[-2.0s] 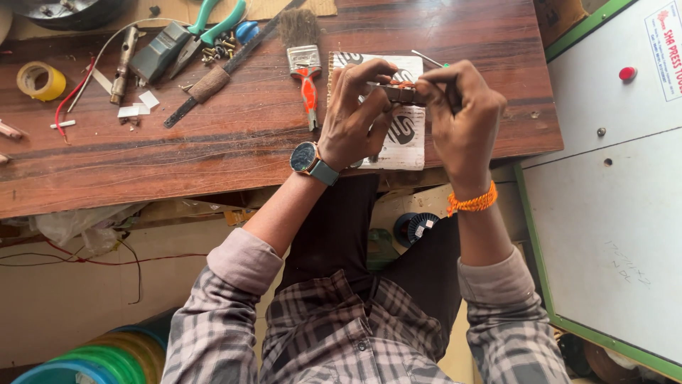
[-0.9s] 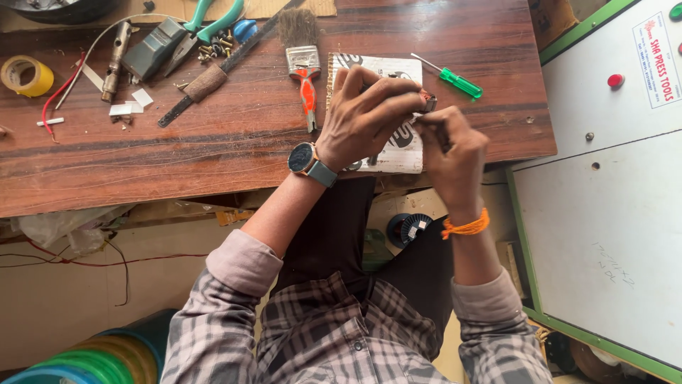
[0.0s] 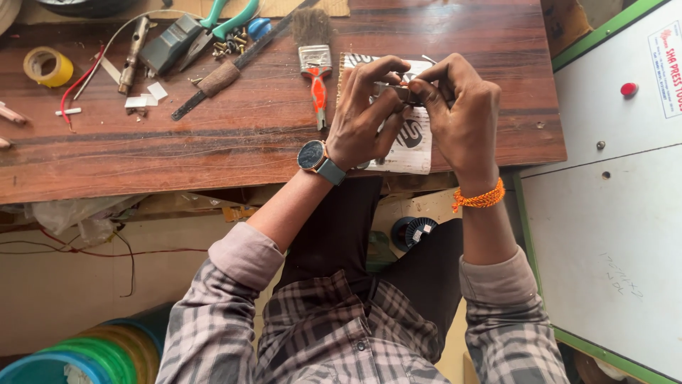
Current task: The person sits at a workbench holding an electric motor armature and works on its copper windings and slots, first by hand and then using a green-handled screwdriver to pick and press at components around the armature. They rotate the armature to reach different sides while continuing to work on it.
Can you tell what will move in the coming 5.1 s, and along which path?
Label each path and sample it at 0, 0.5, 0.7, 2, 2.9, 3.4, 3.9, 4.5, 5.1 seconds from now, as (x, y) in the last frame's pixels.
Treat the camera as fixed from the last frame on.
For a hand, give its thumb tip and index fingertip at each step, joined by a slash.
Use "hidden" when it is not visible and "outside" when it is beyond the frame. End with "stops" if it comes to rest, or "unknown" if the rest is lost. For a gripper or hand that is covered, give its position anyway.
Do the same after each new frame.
copper-wound motor armature with shaft: (405, 94) (428, 102) (426, 102) (412, 95) (423, 101) (420, 101) (411, 97) (424, 101) (426, 101)
left hand: (406, 111)/(393, 112) (429, 126)/(424, 99) (430, 119)/(430, 96) (410, 113)/(400, 109) (428, 124)/(443, 112) (414, 127)/(421, 125) (410, 113)/(394, 114) (427, 118)/(411, 110) (427, 118)/(422, 106)
right hand: (411, 78)/(420, 80) (443, 71)/(446, 70) (454, 97)/(460, 98) (424, 70)/(431, 71) (425, 127)/(436, 126) (407, 148)/(412, 144) (423, 85)/(431, 86) (439, 63)/(444, 65) (440, 121)/(445, 119)

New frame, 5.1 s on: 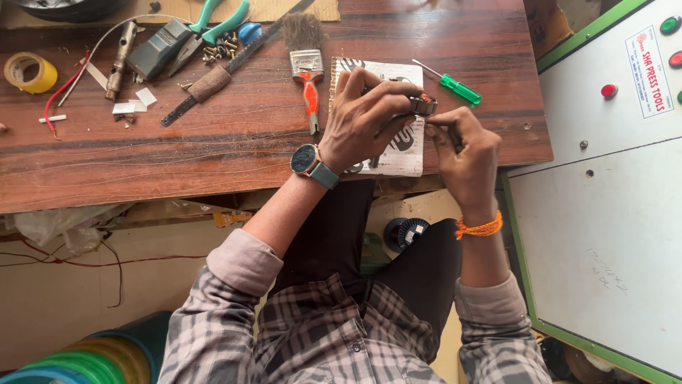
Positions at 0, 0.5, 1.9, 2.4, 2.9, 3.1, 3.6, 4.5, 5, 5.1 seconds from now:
copper-wound motor armature with shaft: (415, 105) (406, 102) (417, 104) (406, 101) (400, 100) (410, 102) (414, 105) (399, 97) (410, 102) (412, 103)
left hand: (416, 121)/(411, 110) (401, 120)/(381, 120) (410, 120)/(422, 110) (399, 117)/(381, 119) (401, 115)/(385, 112) (412, 126)/(408, 111) (415, 121)/(409, 102) (400, 113)/(381, 115) (417, 138)/(401, 113) (419, 139)/(408, 104)
right hand: (428, 124)/(434, 122) (422, 139)/(428, 142) (418, 126)/(424, 125) (419, 127)/(425, 131) (408, 68)/(418, 70) (426, 67)/(431, 69) (433, 122)/(442, 123) (411, 82)/(421, 88) (452, 77)/(457, 82) (473, 92)/(479, 97)

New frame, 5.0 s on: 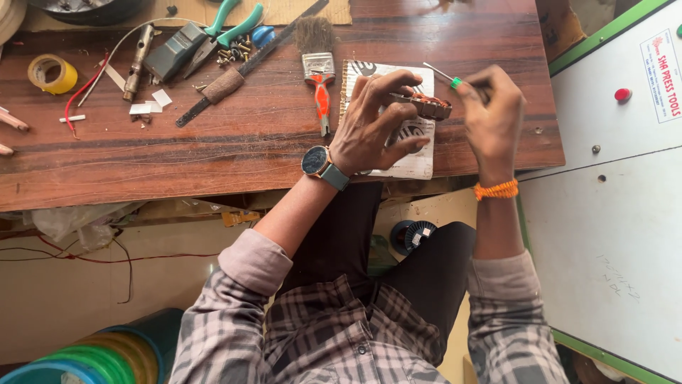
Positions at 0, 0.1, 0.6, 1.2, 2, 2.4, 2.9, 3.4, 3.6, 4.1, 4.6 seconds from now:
copper-wound motor armature with shaft: (421, 106) (423, 107) (413, 105) (422, 107) (413, 116) (415, 112) (407, 107) stops
left hand: (427, 141)/(411, 117) (428, 143)/(418, 108) (410, 118)/(396, 84) (401, 120)/(408, 96) (394, 132)/(403, 105) (403, 147)/(389, 96) (323, 74)/(320, 42) (331, 83)/(337, 38) (312, 97)/(318, 60) (244, 102)/(297, 93) (246, 117)/(257, 75)
right hand: (462, 81)/(467, 86) (483, 96)/(489, 101) (447, 251)/(445, 251) (447, 112)/(431, 109) (368, 199)/(372, 185) outside outside outside (402, 375)/(422, 381) outside (437, 350)/(439, 337)

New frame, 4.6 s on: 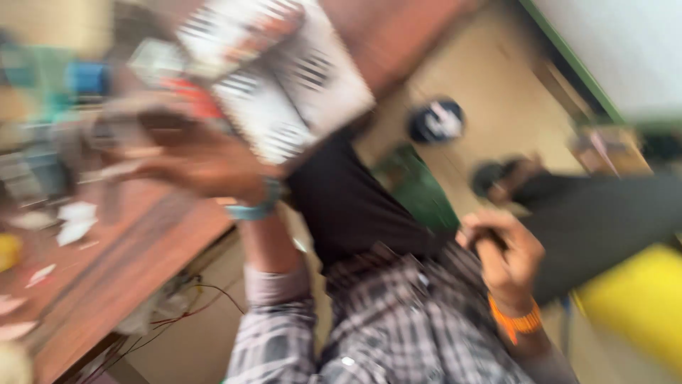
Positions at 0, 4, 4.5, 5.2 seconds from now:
copper-wound motor armature with shaft: (256, 41) (256, 41) (256, 41) (231, 49)
right hand: (481, 234)/(475, 223) (444, 44)/(427, 18) (313, 81)/(301, 60) (301, 84)/(290, 45)

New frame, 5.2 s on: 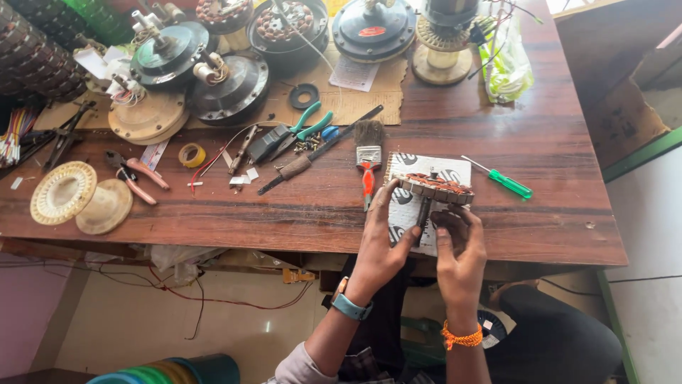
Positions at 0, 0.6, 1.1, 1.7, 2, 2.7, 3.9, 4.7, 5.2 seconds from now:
copper-wound motor armature with shaft: (434, 189) (434, 189) (427, 190) (422, 183) (417, 181) (422, 191) (415, 191) stops
left hand: (416, 228)/(391, 181) (403, 240)/(433, 225) (422, 246)/(412, 206) (405, 236)/(405, 194) (392, 224)/(394, 207) (408, 226)/(412, 186) (442, 244)/(438, 236) (427, 218)/(421, 209) (427, 227)/(420, 216)
right hand: (441, 228)/(452, 206) (438, 229)/(438, 219) (437, 229)/(439, 217) (431, 233)/(430, 219) (446, 228)/(441, 214) (454, 229)/(467, 199) (446, 266)/(437, 264) (492, 326)/(489, 324) (500, 351)/(495, 352)

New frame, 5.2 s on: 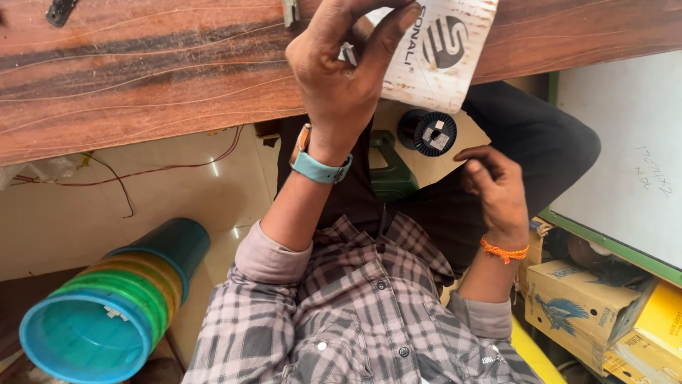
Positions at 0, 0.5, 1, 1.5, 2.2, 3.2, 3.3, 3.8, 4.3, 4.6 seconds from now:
left hand: (404, 16)/outside (412, 27)/(397, 22) (422, 39)/(415, 24) outside outside outside outside outside (402, 23)/(389, 8) outside
right hand: (471, 163)/(460, 162) (553, 157)/(532, 160) (563, 122)/(558, 112) (423, 43)/(417, 25) outside outside outside (424, 26)/(413, 0) (381, 65)/(386, 46) outside

